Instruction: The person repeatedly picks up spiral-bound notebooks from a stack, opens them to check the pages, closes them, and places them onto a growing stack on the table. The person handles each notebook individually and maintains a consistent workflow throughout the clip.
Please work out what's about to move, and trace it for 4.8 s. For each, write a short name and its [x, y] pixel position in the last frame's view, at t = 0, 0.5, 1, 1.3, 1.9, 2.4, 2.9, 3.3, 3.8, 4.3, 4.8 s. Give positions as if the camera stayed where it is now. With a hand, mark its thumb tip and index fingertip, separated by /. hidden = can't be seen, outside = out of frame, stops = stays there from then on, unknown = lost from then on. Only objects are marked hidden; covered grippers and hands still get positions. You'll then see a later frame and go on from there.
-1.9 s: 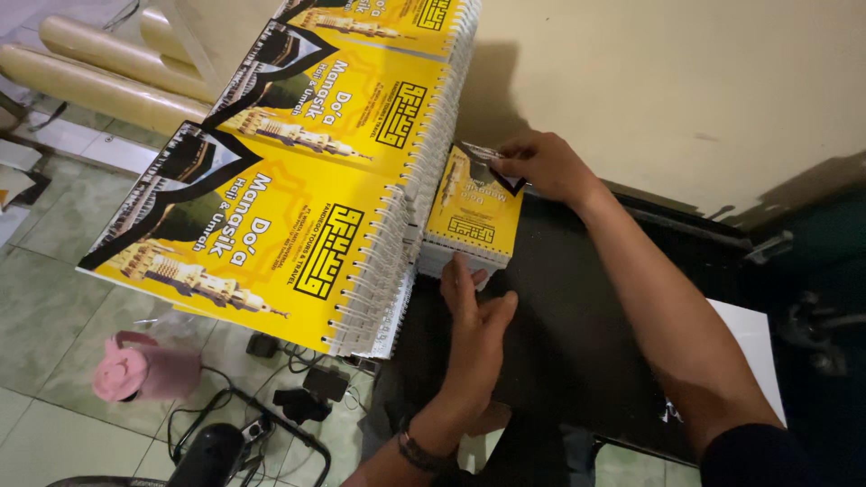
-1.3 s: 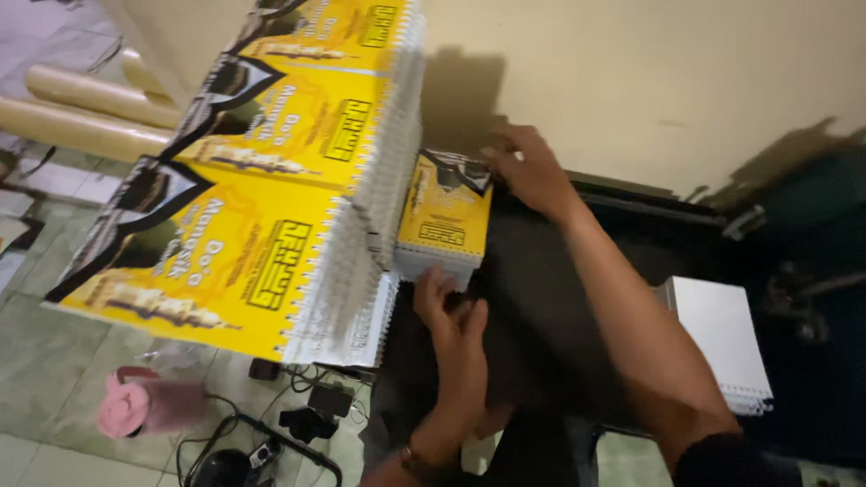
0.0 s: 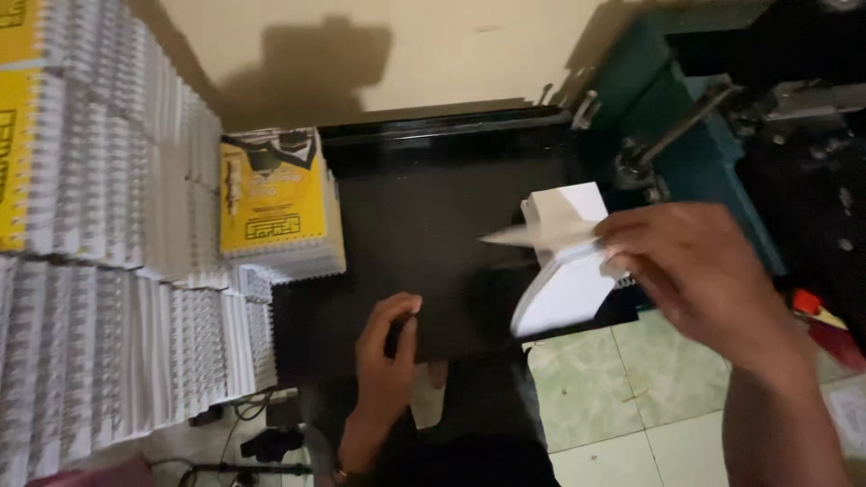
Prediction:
spiral notebook with yellow cover: [562, 277] [424, 309] [431, 303] [431, 299] [430, 279] [422, 250] [425, 248] [422, 187] [416, 181] stops
left hand: [411, 321]/[420, 302] [432, 323]/[423, 297] [417, 310]/[416, 295] [415, 305]/[418, 293] [416, 305]/[392, 277] [407, 294]/[367, 256] [417, 299]/[385, 245] [419, 231]/[388, 190] [418, 220]/[377, 179] stops
right hand: [607, 261]/[604, 261] [437, 317]/[431, 298] [457, 304]/[447, 283] [453, 305]/[441, 281] [444, 244]/[435, 231] [459, 218]/[469, 202] [439, 300]/[468, 248] [430, 234]/[456, 189] [429, 224]/[450, 178] stops

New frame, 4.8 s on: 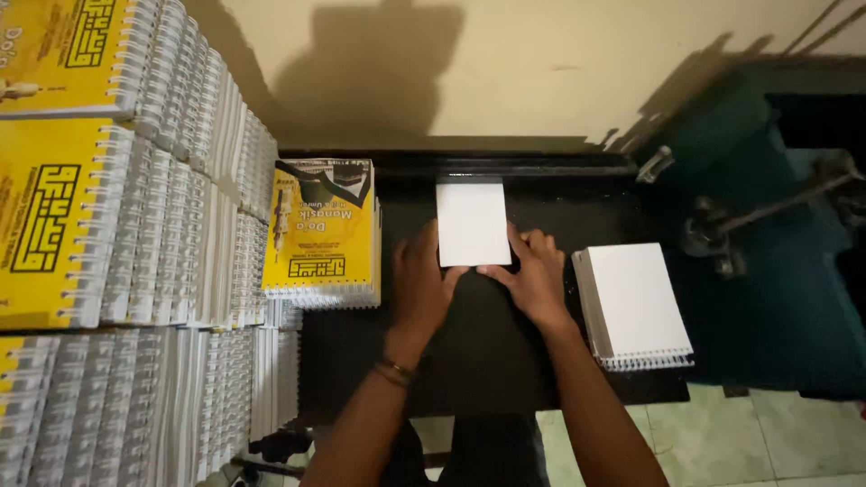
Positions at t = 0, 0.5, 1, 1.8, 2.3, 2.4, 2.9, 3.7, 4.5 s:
spiral notebook with yellow cover: [472, 223] [473, 223] [473, 224] [472, 226] [472, 228] [472, 225] [468, 353] [457, 357] [428, 354]
left hand: [465, 267]/[435, 222] [468, 268]/[436, 224] [468, 268]/[433, 224] [468, 268]/[433, 224] [464, 269]/[434, 226] [463, 272]/[432, 228] [475, 421]/[471, 373] [450, 409]/[438, 369] [410, 389]/[399, 356]
right hand: [481, 272]/[507, 225] [480, 271]/[507, 225] [480, 270]/[507, 224] [479, 269]/[507, 227] [482, 271]/[506, 225] [481, 272]/[505, 226] [525, 361]/[516, 347] [469, 399]/[508, 324] [581, 323]/[566, 309]

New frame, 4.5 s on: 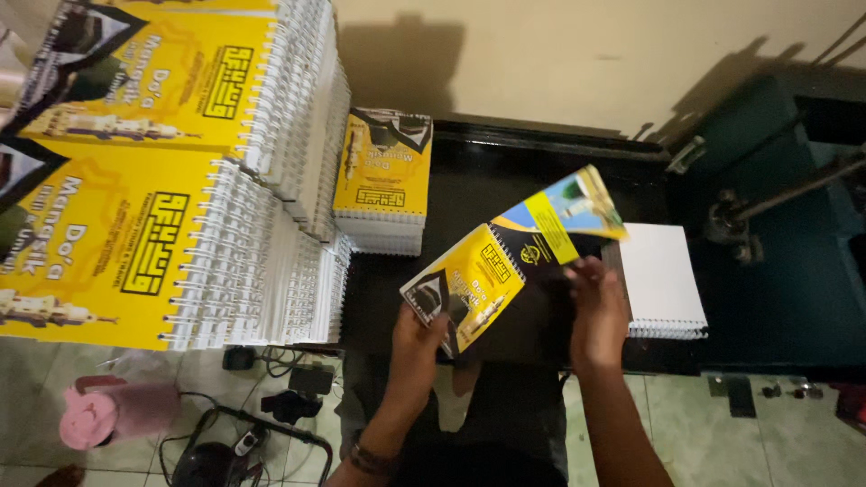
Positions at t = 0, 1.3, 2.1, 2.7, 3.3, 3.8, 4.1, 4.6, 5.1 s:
spiral notebook with yellow cover: [464, 289] [517, 298] [412, 120] [388, 142] [384, 152] stops
white spiral notebook: [660, 276] [660, 276] [660, 276] [660, 276] [660, 276] [660, 276] [660, 276] [660, 273] [638, 302]
left hand: [447, 315]/[438, 290] [465, 319]/[473, 299] [406, 276]/[382, 240] [420, 262]/[375, 218] [427, 252]/[374, 213] [436, 282]/[415, 250] [481, 302]/[489, 285] [485, 309]/[495, 295] [490, 305]/[504, 294]
right hand: [606, 275]/[592, 265] [540, 307]/[549, 245] [434, 63]/[431, 73] [400, 97]/[395, 104] [386, 109]/[386, 103] [457, 103]/[450, 91] [603, 264]/[596, 248] [668, 339]/[668, 324] [701, 305]/[689, 284]

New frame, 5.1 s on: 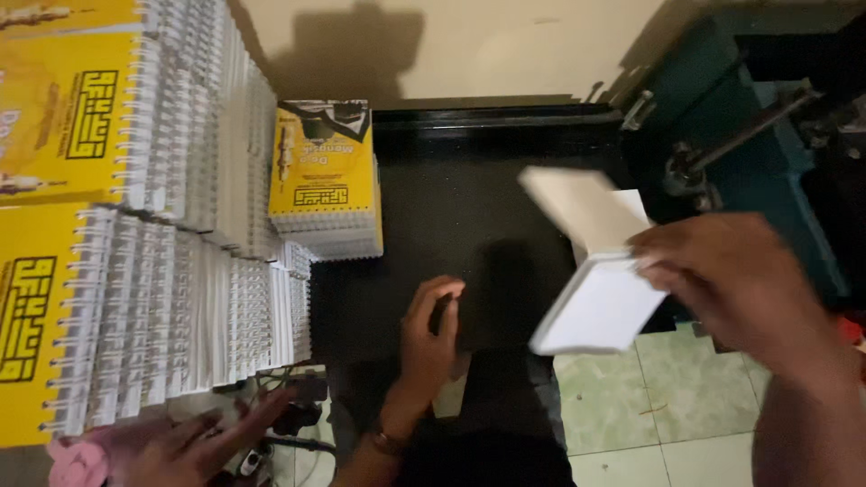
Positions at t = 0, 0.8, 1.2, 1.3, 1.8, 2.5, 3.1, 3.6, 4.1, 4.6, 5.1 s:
white spiral notebook: [595, 277] [512, 300] [509, 303] [507, 302] [490, 256] [486, 242] [466, 175] [466, 169] stops
left hand: [450, 302]/[464, 288] [498, 305]/[488, 276] [504, 307]/[494, 270] [498, 300]/[486, 265] [459, 280]/[443, 252] [476, 299]/[441, 250] [462, 218]/[434, 176] [463, 209]/[429, 165] stops
right hand: [655, 273]/[641, 254] [536, 300]/[519, 279] [528, 305]/[518, 283] [526, 300]/[517, 279] [498, 205]/[496, 196] [517, 272]/[540, 239] [479, 223]/[501, 184] [478, 214]/[500, 175] stops

